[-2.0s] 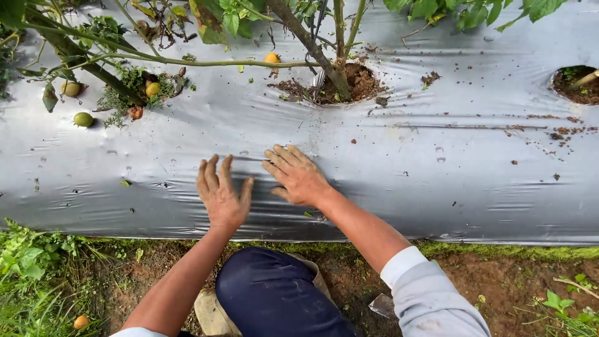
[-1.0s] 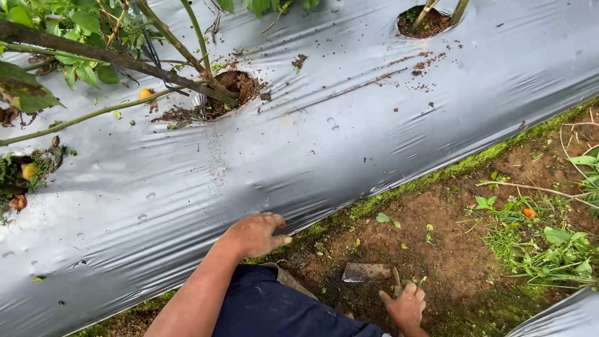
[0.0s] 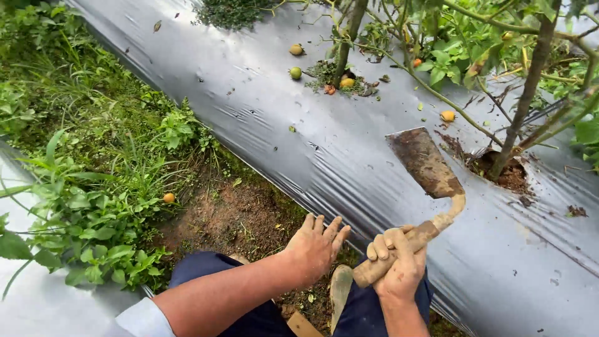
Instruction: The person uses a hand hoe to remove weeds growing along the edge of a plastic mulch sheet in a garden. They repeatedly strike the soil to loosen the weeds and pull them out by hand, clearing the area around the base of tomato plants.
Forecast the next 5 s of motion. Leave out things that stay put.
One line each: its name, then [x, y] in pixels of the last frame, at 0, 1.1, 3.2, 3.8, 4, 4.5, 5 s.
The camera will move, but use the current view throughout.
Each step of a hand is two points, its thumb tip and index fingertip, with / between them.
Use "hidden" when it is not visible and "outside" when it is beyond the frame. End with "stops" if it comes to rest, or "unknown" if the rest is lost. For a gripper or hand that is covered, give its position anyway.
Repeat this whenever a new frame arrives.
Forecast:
hand hoe with wooden handle: [440, 213] [235, 203] [185, 273] [210, 234] [208, 236] [205, 235] [211, 238]
left hand: [328, 266]/[350, 229] [164, 282]/[157, 283] [143, 271]/[145, 270] [155, 271]/[161, 267] [159, 275]/[162, 280] [167, 275]/[164, 276] [170, 275]/[162, 283]
right hand: [396, 232]/[405, 233] [232, 209]/[236, 213] [181, 296]/[185, 305] [204, 265]/[212, 265] [200, 261]/[209, 262] [197, 262]/[207, 262] [204, 266]/[212, 265]

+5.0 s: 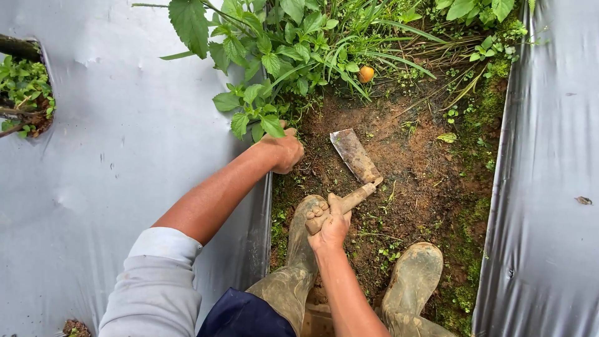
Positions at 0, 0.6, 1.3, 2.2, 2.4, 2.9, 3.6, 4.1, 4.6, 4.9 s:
hand hoe with wooden handle: [366, 187] [364, 190] [365, 187] [320, 171] [314, 170] [307, 184] [302, 190] [309, 186] [317, 159] [313, 163]
small broad-leaved weed: [249, 110] [249, 110] [249, 110] [249, 110] [249, 110] [249, 110] [249, 110] [249, 110] [249, 110] [223, 83]
left hand: [298, 157]/[287, 155] [276, 186]/[279, 180] [300, 181]/[301, 180] [286, 141]/[276, 143] [281, 141]/[276, 143] [253, 123]/[276, 115] [276, 108]/[282, 101] [276, 127]/[280, 123] [274, 115]/[277, 106] [267, 110]/[276, 103]
right hand: [331, 196]/[337, 201] [332, 198]/[337, 202] [330, 197]/[335, 201] [294, 181]/[293, 191] [288, 180]/[283, 195] [281, 199]/[280, 211] [277, 205]/[275, 219] [286, 196]/[283, 210] [292, 168]/[289, 182] [282, 179]/[283, 188]

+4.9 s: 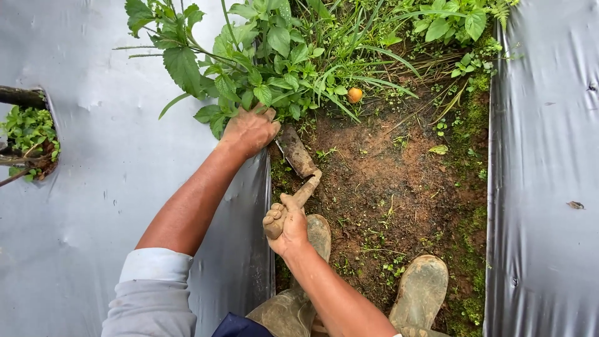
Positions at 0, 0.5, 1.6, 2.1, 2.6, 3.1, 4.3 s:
hand hoe with wooden handle: [310, 181] [317, 181] [374, 179] [374, 177] [375, 180] [389, 187] [386, 187]
small broad-leaved weed: [217, 118] [228, 116] [233, 111] [237, 119] [259, 134] [278, 160] hidden
left hand: [263, 134]/[271, 127] [271, 130]/[287, 121] [290, 137]/[290, 126] [290, 126]/[290, 121] [301, 147]/[299, 151] [319, 167]/[324, 166] [293, 114]/[305, 109]
right hand: [281, 199]/[283, 207] [287, 202]/[295, 205] [340, 193]/[345, 194] [339, 192]/[345, 194] [341, 195]/[346, 197] [350, 195]/[356, 198] [348, 197]/[354, 199]

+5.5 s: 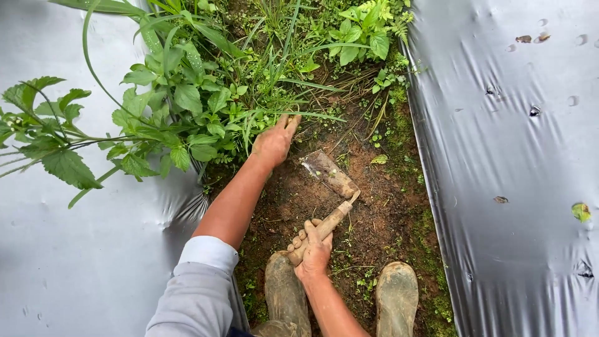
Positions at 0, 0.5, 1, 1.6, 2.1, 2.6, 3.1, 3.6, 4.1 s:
hand hoe with wooden handle: [344, 203] [345, 204] [354, 192] [354, 184] [312, 175] [333, 168] [330, 166] [320, 142] [314, 158]
left hand: [265, 145]/[298, 116] [285, 195]/[285, 174] [280, 187]/[290, 184] [270, 206]/[276, 182] [262, 203]/[270, 178] [268, 203]/[267, 178] [265, 197]/[264, 173] [269, 199]/[262, 169] [267, 197]/[258, 169]
right hand: [305, 223]/[314, 223] [308, 223]/[314, 223] [317, 205]/[324, 207] [317, 202]/[323, 205] [295, 210]/[303, 208] [305, 196]/[313, 195] [302, 192]/[311, 194] [291, 171]/[303, 170] [291, 189]/[301, 188]

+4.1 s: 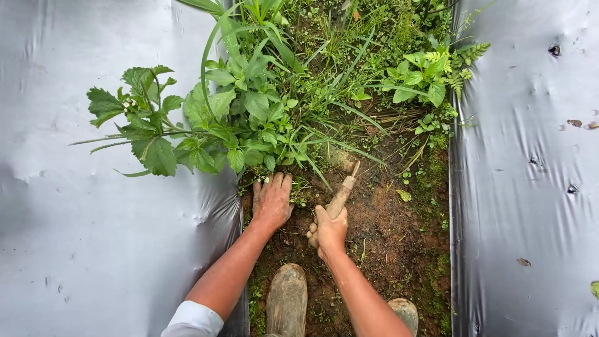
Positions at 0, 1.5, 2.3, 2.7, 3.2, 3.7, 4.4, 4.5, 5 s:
hand hoe with wooden handle: [347, 182] [333, 158] [330, 185] [327, 175] [341, 167] [338, 171] [333, 188] [351, 193] [366, 199]
clump of long grassy weeds: [312, 120] [312, 120] [312, 120] [312, 120] [312, 120] [312, 120] [312, 120] [312, 120] [309, 137]
left hand: [290, 209]/[288, 180] [286, 211]/[283, 181] [279, 213]/[280, 184] [271, 210]/[278, 189] [275, 213]/[277, 192] [274, 212]/[277, 192] [275, 208]/[276, 185] [282, 205]/[278, 178] [296, 168]/[287, 156]
right hand: [319, 207]/[328, 208] [309, 180]/[318, 181] [306, 215]/[314, 214] [301, 204]/[310, 204] [312, 195]/[320, 194] [305, 205]/[314, 203] [310, 222]/[319, 219] [321, 222]/[330, 220] [336, 226]/[344, 224]

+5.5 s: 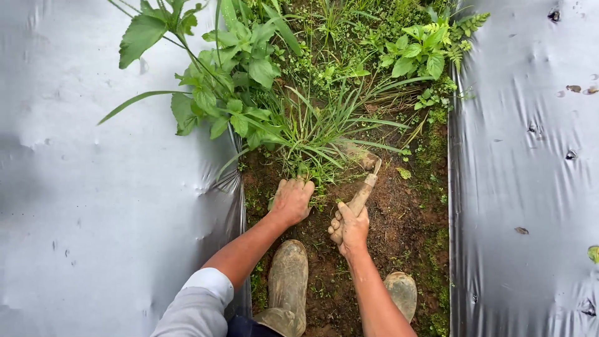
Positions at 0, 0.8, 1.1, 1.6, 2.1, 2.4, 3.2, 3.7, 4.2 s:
hand hoe with wooden handle: [369, 179] [386, 195] [387, 195] [391, 196] stops
clump of long grassy weeds: [309, 142] [295, 131] [300, 171] [312, 170] [316, 168] [315, 174] [311, 172] [285, 173] [290, 176]
left hand: [308, 204]/[307, 193] [283, 161]/[301, 149] [300, 201]/[319, 193] [294, 195]/[326, 184] [278, 212]/[324, 184] [292, 198]/[332, 208] [344, 218]/[366, 205] [331, 222]/[328, 188] [324, 236]/[337, 213]
right hand: [341, 204]/[348, 204] [351, 213]/[359, 214] [353, 212]/[360, 215] [361, 217]/[366, 218] [364, 223]/[369, 224] [362, 224]/[367, 225] stops

